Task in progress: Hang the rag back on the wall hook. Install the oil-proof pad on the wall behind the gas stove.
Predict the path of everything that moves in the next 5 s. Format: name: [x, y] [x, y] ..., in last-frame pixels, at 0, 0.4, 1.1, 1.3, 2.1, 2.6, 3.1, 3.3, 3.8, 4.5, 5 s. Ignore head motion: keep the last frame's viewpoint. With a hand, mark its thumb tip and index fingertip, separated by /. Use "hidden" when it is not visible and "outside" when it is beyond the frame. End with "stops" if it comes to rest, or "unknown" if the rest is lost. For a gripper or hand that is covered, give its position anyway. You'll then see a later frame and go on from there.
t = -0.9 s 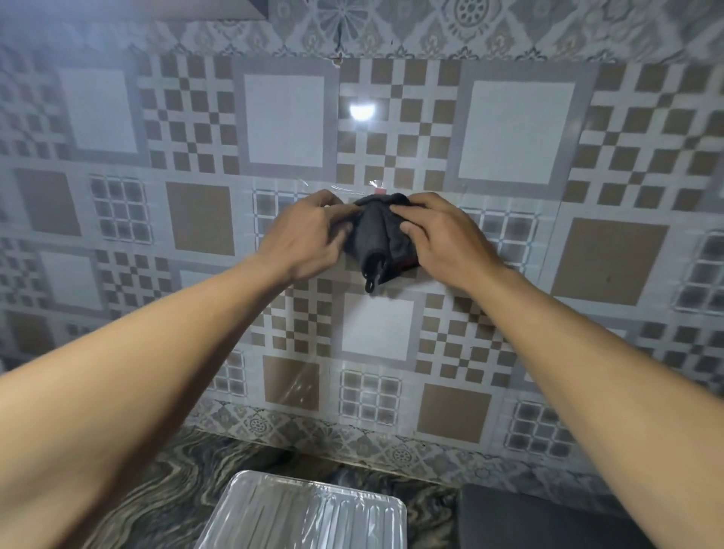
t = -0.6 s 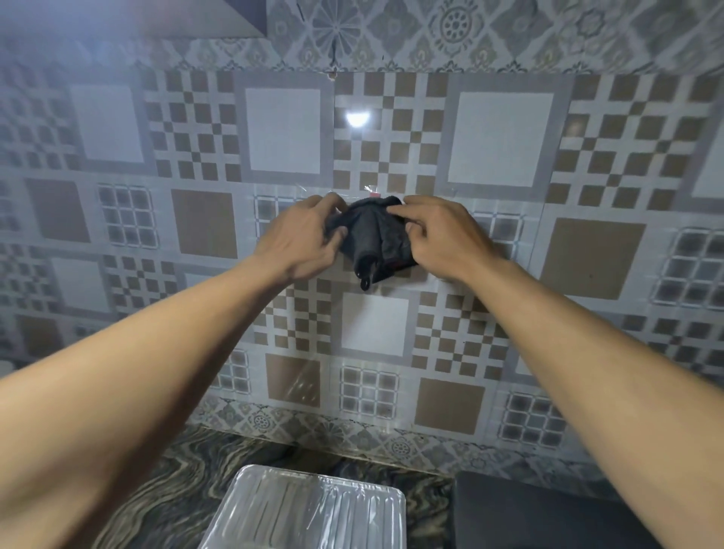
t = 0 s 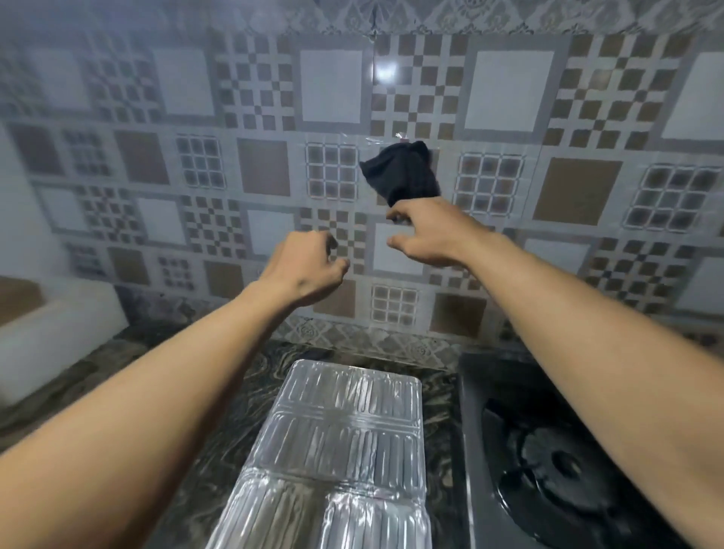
folding foil oil-proof pad: [336, 470] [336, 470] [345, 539] [340, 530] [351, 426] [359, 406] [389, 355] [412, 342] [510, 329] [558, 328] [589, 330]
left hand: [346, 258]/[332, 249] [274, 445]/[248, 447] outside outside/[194, 538] [238, 369]/[160, 352] [302, 324]/[192, 374] [302, 322]/[244, 326] [325, 344]/[311, 318] [394, 335]/[437, 305] [478, 322]/[464, 300] [492, 325]/[483, 290]
right hand: [388, 238]/[388, 211] [304, 413]/[304, 371] [289, 484]/[228, 468] [286, 492]/[240, 457] [328, 334]/[319, 326] [342, 324]/[333, 319] [392, 283]/[357, 279] [406, 281]/[374, 269] [493, 275]/[454, 259] [523, 296]/[505, 260] [562, 287]/[534, 263]

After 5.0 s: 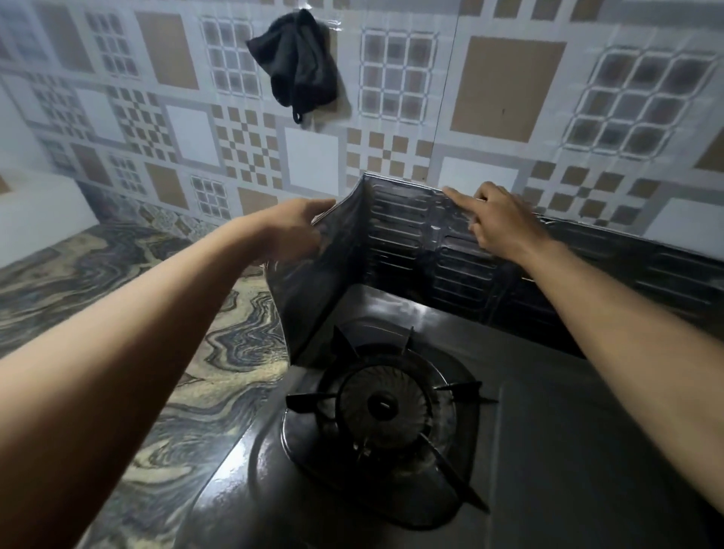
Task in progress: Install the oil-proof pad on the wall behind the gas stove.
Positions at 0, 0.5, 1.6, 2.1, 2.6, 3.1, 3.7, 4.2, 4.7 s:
folding foil oil-proof pad: [458, 266] [473, 271] [449, 266] [462, 254] [459, 270] [463, 264] [468, 263] [474, 267] [475, 265]
left hand: [324, 241]/[343, 204] [330, 256]/[344, 191] [314, 263]/[327, 231] [311, 263]/[322, 197] [311, 261]/[325, 200] [440, 258]/[455, 210] [488, 265]/[491, 203] [498, 280]/[501, 218] [495, 284]/[501, 217]
right hand: [479, 220]/[447, 185] [427, 236]/[419, 184] [358, 221]/[341, 186] [339, 233]/[343, 192] [373, 241]/[369, 182] [472, 267]/[480, 223] [568, 282]/[551, 228] [556, 297]/[553, 241] [553, 289]/[554, 239]

